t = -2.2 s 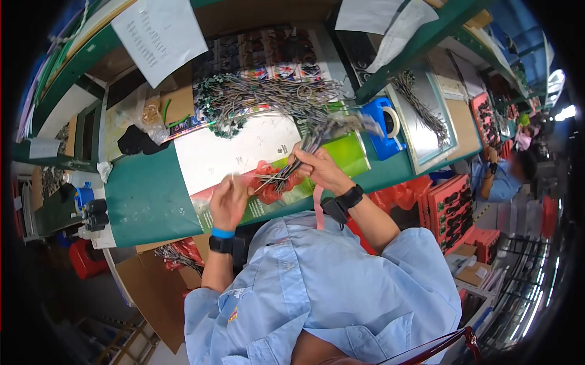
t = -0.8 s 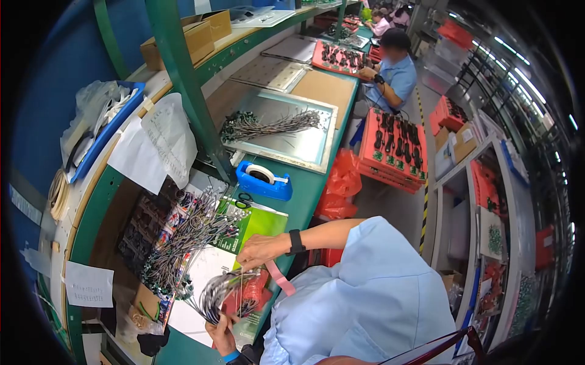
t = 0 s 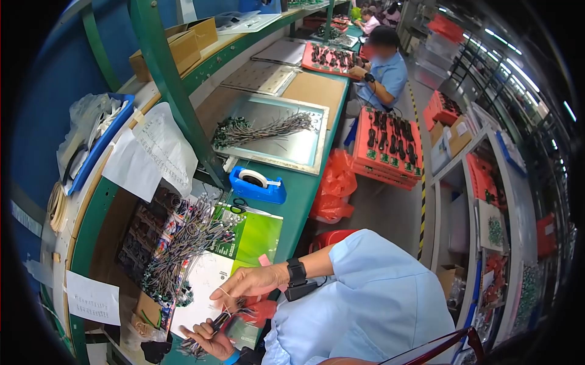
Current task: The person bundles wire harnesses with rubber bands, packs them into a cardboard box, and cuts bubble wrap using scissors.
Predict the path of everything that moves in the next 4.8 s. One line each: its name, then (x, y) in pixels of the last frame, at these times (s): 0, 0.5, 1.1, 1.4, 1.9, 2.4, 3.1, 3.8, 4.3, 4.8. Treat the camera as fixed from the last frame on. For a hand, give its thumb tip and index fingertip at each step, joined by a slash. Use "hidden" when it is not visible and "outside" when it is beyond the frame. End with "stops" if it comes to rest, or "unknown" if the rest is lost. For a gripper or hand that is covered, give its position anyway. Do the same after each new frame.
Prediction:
wire harness bundle with red-wrapped ends: (210, 328) (225, 330) (231, 326) (204, 273) (205, 270) (225, 275) (259, 310) (209, 326) (197, 346) (197, 363)
thin rubber band: (229, 298) (226, 313) (227, 299) (228, 291) (232, 295) (217, 300) (220, 307) (223, 313) (231, 317) (232, 321)
left hand: (190, 334)/(179, 321) (230, 308)/(222, 302) (224, 322)/(221, 324) (237, 319)/(224, 320) (236, 318)/(226, 320) (207, 318)/(216, 311) (237, 317)/(229, 308) (215, 333)/(207, 320) (202, 352)/(185, 338) (203, 355)/(174, 352)
right hand: (230, 294)/(215, 299) (238, 317)/(232, 315) (240, 311)/(232, 310) (211, 262)/(219, 264) (211, 261)/(204, 264) (212, 241)/(215, 254) (234, 311)/(219, 318) (222, 302)/(219, 296) (232, 303)/(233, 295) (221, 316)/(223, 316)

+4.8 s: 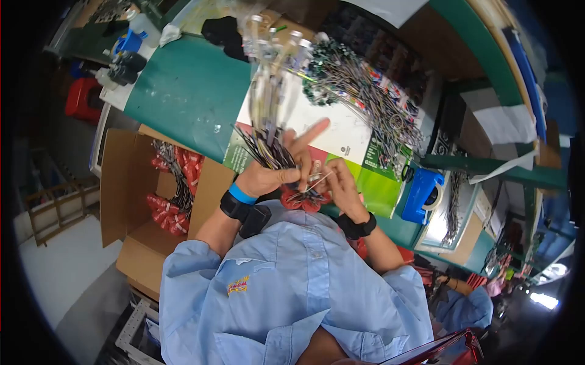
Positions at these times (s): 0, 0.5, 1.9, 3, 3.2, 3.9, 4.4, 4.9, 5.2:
wire harness bundle with red-wrapped ends: (274, 151) (296, 154) (163, 212) (187, 196) (180, 196) stops
left hand: (304, 175)/(307, 123) (297, 188)/(309, 171) (160, 226)/(160, 222) (188, 216)/(180, 208) (180, 214)/(173, 207) (192, 261)/(192, 255) (232, 241)/(227, 235) (309, 194)/(314, 179) (308, 204)/(333, 184)
right hand: (325, 170)/(323, 170) (313, 169)/(308, 168) (139, 183)/(144, 190) (172, 170)/(179, 156) (166, 172)/(170, 156) (217, 231)/(209, 220) (275, 222)/(273, 212) (335, 213)/(340, 212) (323, 225)/(325, 222)

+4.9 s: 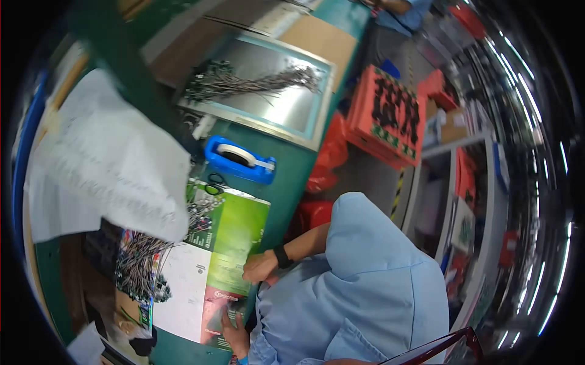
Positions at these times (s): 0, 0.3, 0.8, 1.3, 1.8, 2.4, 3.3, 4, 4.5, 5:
red bubble wrap sheet: (329, 153) (329, 153) (329, 153) (329, 153) (329, 153) (329, 153) (329, 153) (312, 146) (316, 143) (329, 135)
left hand: (239, 315)/(227, 306) (251, 304)/(230, 285) (255, 302)/(229, 283) (255, 302)/(230, 282) (259, 305)/(233, 281) (250, 307)/(228, 282) (331, 286)/(322, 280) (324, 225)/(317, 222) (318, 217)/(311, 213) (325, 173)/(317, 156)
right hand: (256, 285)/(257, 277) (270, 291)/(269, 285) (292, 297)/(293, 291) (300, 298)/(301, 291) (343, 278)/(342, 273) (382, 252)/(380, 251) (356, 257)/(355, 255) (318, 169)/(321, 175) (331, 164)/(330, 163) (343, 173)/(341, 176)

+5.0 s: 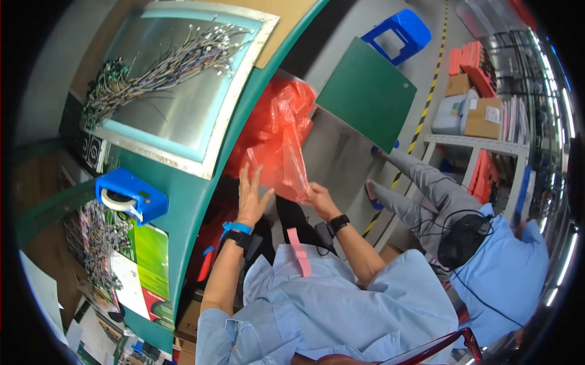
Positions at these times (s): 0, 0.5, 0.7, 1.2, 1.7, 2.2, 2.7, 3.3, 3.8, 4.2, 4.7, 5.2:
red bubble wrap sheet: (279, 141) (288, 135) (285, 134) (300, 117) (286, 124) (295, 131) (282, 151) (285, 177) (366, 155) (474, 206) (362, 328) outside
left hand: (270, 193)/(261, 167) (268, 111)/(246, 91) (270, 86)/(252, 69) (273, 85)/(269, 63) (266, 89)/(251, 77) (287, 184)/(289, 176) (300, 222)/(300, 216) (299, 237)/(300, 232) (315, 236)/(308, 222) (408, 251)/(393, 216) outside outside
right hand: (306, 186)/(302, 189) (311, 188)/(310, 186) (306, 198)/(309, 195) (297, 206)/(295, 205) (297, 207)/(295, 208) (319, 186)/(312, 189) (287, 147)/(302, 127) (317, 152)/(315, 147) (389, 153)/(387, 142) (402, 232)/(414, 207) (386, 344)/(384, 361) (363, 276)/(355, 272)

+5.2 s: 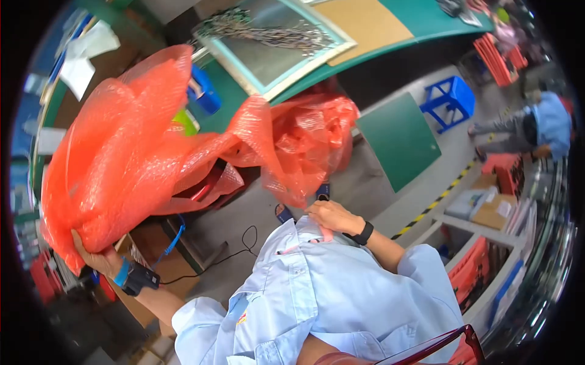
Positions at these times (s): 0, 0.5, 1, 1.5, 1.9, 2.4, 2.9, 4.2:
red bubble wrap sheet: (137, 155) (150, 209) (208, 225) (249, 229) (226, 259) (226, 300) (249, 291) (284, 173)
left hand: (73, 232)/(70, 221) (98, 300)/(86, 299) (145, 360)/(143, 357) unknown
right hand: (312, 216)/(308, 212) (258, 136)/(259, 136) (329, 77)/(326, 73) (300, 46)/(297, 39) (271, 192)/(266, 195) (241, 145)/(240, 136) (274, 28)/(257, 9) (306, 96)/(310, 97)

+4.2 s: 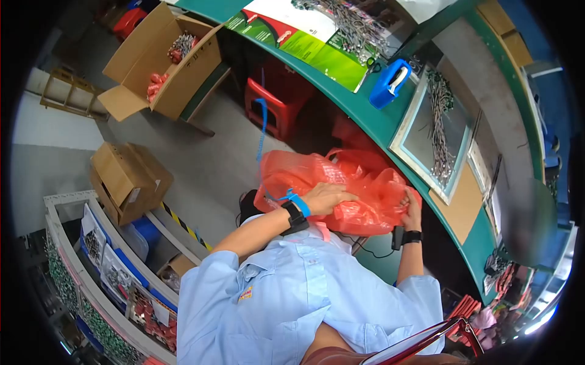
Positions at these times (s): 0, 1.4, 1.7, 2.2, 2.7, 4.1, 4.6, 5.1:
red bubble wrap sheet: (338, 193) (432, 97) (366, 101) (322, 92) (349, 154) (360, 180) (357, 175) (372, 173)
left hand: (330, 202)/(346, 195) (394, 82)/(395, 82) (286, 55)/(303, 48) (228, 30)/(236, 27) (289, 134)/(304, 128) (339, 133)/(328, 138) (340, 121)/(332, 121) (349, 123)/(337, 121)
right hand: (408, 190)/(408, 193) (478, 105)/(467, 98) (439, 148)/(439, 151) (408, 134)/(401, 133) (359, 116)/(350, 115) (330, 158)/(336, 153) (327, 169)/(346, 157) (330, 127)/(353, 112)

